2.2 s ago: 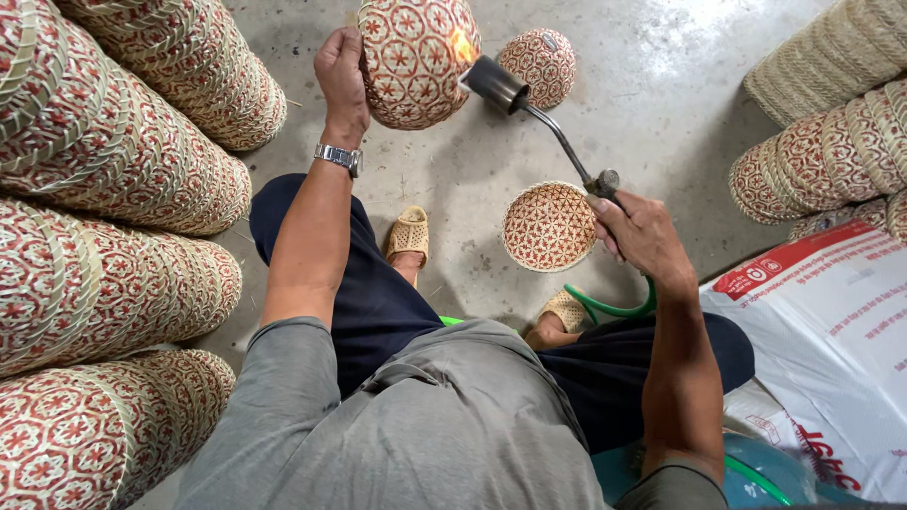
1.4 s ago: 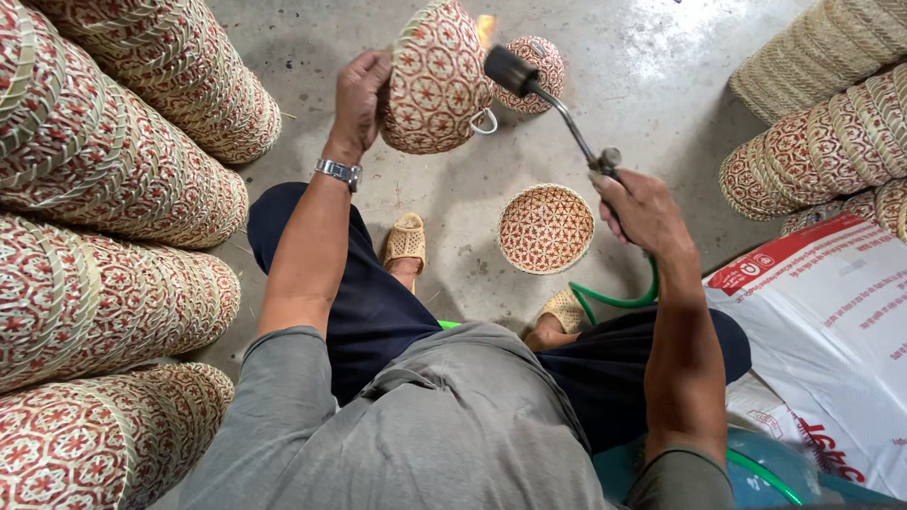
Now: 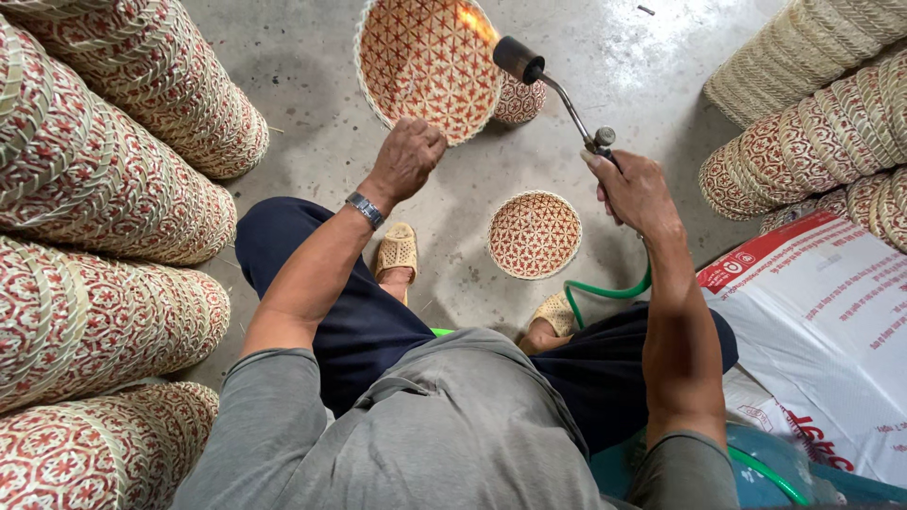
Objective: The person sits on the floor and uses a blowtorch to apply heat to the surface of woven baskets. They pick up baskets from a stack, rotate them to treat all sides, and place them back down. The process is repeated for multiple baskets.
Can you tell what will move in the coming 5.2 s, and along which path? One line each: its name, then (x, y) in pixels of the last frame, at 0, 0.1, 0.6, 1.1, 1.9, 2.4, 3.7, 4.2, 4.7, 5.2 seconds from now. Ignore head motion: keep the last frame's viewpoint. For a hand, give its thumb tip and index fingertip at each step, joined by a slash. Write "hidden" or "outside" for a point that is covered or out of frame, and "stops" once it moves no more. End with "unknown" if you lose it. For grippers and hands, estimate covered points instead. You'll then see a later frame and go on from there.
gas blowtorch with green hose: (561, 95) (562, 87) (554, 69) (558, 70) (610, 66) (527, 121) (511, 115) (500, 148) (535, 132) (559, 121)
red-patterned woven basket: (429, 65) (437, 70) (451, 75) (443, 77) (510, 147) (484, 105) (416, 58) (395, 47) (420, 62) (435, 78)
left hand: (435, 148)/(438, 147) (439, 156)/(442, 153) (448, 166)/(448, 159) (453, 166)/(460, 156) (454, 130)/(421, 84) (431, 134)/(435, 131) (398, 112)/(366, 88) (385, 98)/(358, 81) (375, 97)/(365, 82) (385, 95)/(374, 87)
right hand: (589, 154)/(600, 188) (586, 144)/(597, 178) (579, 126)/(592, 160) (562, 144)/(568, 164) (574, 142)/(592, 159) (561, 183)/(563, 200) (529, 179)/(540, 194) (538, 203)/(544, 214) (558, 187)/(573, 208) (576, 179)/(586, 204)

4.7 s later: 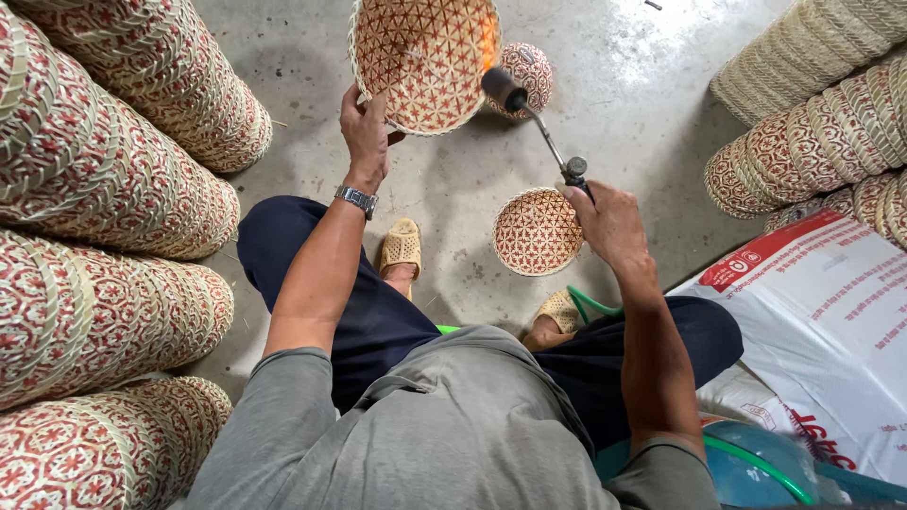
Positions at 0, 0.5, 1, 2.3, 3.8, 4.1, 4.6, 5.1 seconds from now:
gas blowtorch with green hose: (543, 129) (567, 119) (560, 116) (624, 115) (534, 138) (542, 113) (568, 123) (494, 136)
red-patterned woven basket: (425, 57) (441, 73) (456, 87) (482, 170) (399, 64) (416, 65) (414, 67) (399, 66)
left hand: (380, 93)/(369, 77) (389, 91)/(378, 82) (403, 98)/(400, 92) (448, 182)/(446, 180) (339, 67)/(356, 69) (365, 69)/(384, 76) (333, 64)/(357, 57) (351, 73)/(369, 61)
right hand: (565, 185)/(581, 206) (584, 178)/(593, 203) (573, 175)/(587, 200) (636, 180)/(635, 211) (579, 194)/(583, 225) (576, 173)/(572, 193) (604, 178)/(600, 208) (550, 192)/(551, 215)

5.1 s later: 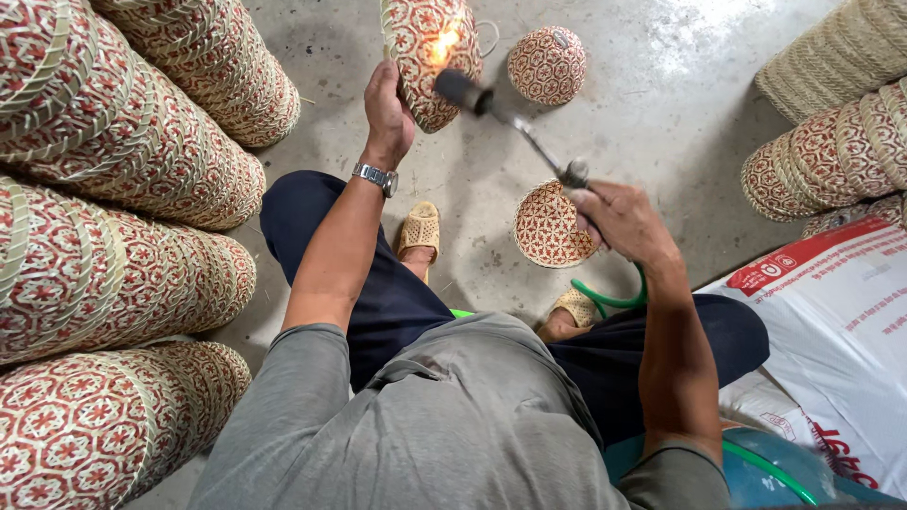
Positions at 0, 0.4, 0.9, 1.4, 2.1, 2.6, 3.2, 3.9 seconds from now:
gas blowtorch with green hose: (524, 133) (571, 120) (615, 94) (626, 128) (633, 147) (632, 149) (622, 139) (638, 144)
red-patterned woven basket: (431, 57) (455, 65) (297, 55) outside (21, 441) (6, 448) outside outside
left hand: (383, 62)/(401, 50) (412, 69)/(429, 76) (205, 135)/(172, 92) outside outside unknown
right hand: (577, 193)/(576, 216) (607, 179)/(605, 209) (632, 153)/(627, 178) (619, 126)/(621, 148) (630, 130)/(628, 148) (625, 142)/(628, 168) (617, 140)/(618, 163) (630, 130)/(631, 151)

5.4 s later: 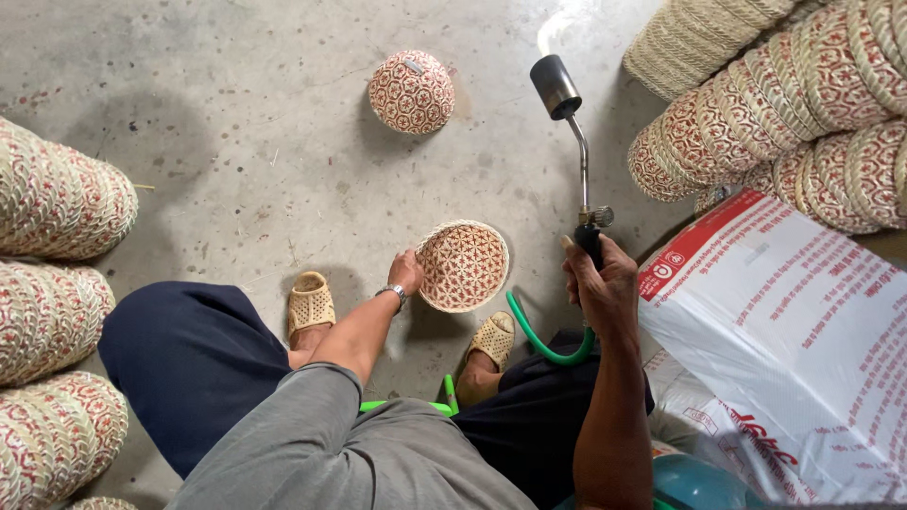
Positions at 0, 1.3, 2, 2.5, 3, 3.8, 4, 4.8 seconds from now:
gas blowtorch with green hose: (582, 156) (424, 191) (436, 208) (462, 190) (469, 184) (445, 174) (399, 165) (390, 175)
red-patterned woven basket: (462, 266) (333, 140) (302, 124) (324, 140) (338, 156) (344, 165) (343, 166) (339, 158)
left hand: (419, 259)/(416, 252) (298, 163)/(281, 129) (279, 151)/(244, 117) (284, 160)/(263, 121) (292, 169)/(277, 132) (299, 173)/(289, 137) (297, 178)/(288, 141) (297, 173)/(279, 132)
right hand: (568, 241)/(570, 257) (442, 256)/(464, 255) (467, 270)/(484, 281) (485, 253)/(500, 272) (486, 247)/(500, 266) (466, 248)/(479, 263) (435, 238)/(454, 252) (432, 250)/(442, 262)

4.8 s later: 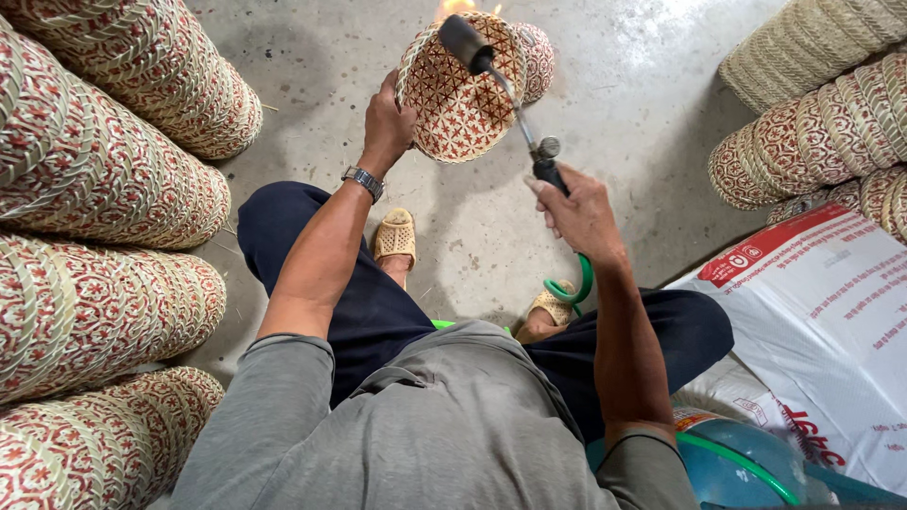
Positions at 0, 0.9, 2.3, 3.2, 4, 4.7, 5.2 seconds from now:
gas blowtorch with green hose: (513, 102) (587, 91) (521, 145) (565, 136) (520, 128) (521, 125) (525, 164)
red-patterned woven basket: (461, 88) (482, 77) (499, 126) (473, 110) (469, 81) (454, 66) (432, 52)
left hand: (408, 107)/(399, 67) (437, 124)/(423, 96) (441, 132)/(442, 120) (425, 124)/(423, 110) (422, 109)/(407, 86) (408, 98)/(389, 76) (393, 92)/(370, 70)
right hand: (537, 179)/(541, 195) (555, 173)/(560, 186) (536, 212)/(546, 225) (570, 195)/(579, 218) (529, 184)/(546, 196) (535, 187)/(550, 203) (555, 216)/(565, 237)

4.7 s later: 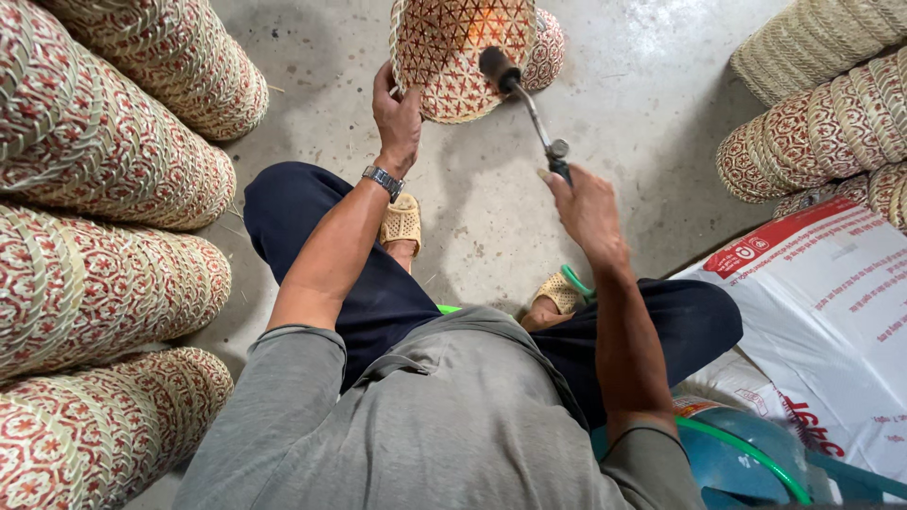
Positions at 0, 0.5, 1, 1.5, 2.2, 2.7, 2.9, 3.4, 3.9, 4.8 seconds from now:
gas blowtorch with green hose: (531, 111) (535, 151) (574, 133) (586, 135) (594, 140) (537, 166) (624, 142) (573, 161) (563, 136) (575, 123)
red-patterned woven basket: (463, 50) (441, 35) (452, 48) (461, 65) (452, 68) (471, 87) (449, 75) (455, 99) (441, 89) (432, 68)
left hand: (415, 82)/(397, 59) (400, 76)/(377, 53) (395, 64)/(381, 56) (401, 58)/(392, 47) (406, 14)/(398, 4) (437, 20)/(432, 17) (416, 9)/outside (434, 35)/(445, 14) (436, 58)/(440, 47) (361, 25)/(379, 36)
right hand: (544, 174)/(559, 191) (563, 204)/(574, 226) (588, 195)/(598, 217) (599, 196)/(603, 223) (613, 208)/(612, 235) (567, 214)/(570, 226) (630, 223)/(621, 241) (598, 223)/(599, 255) (590, 203)/(591, 233) (616, 194)/(616, 224)

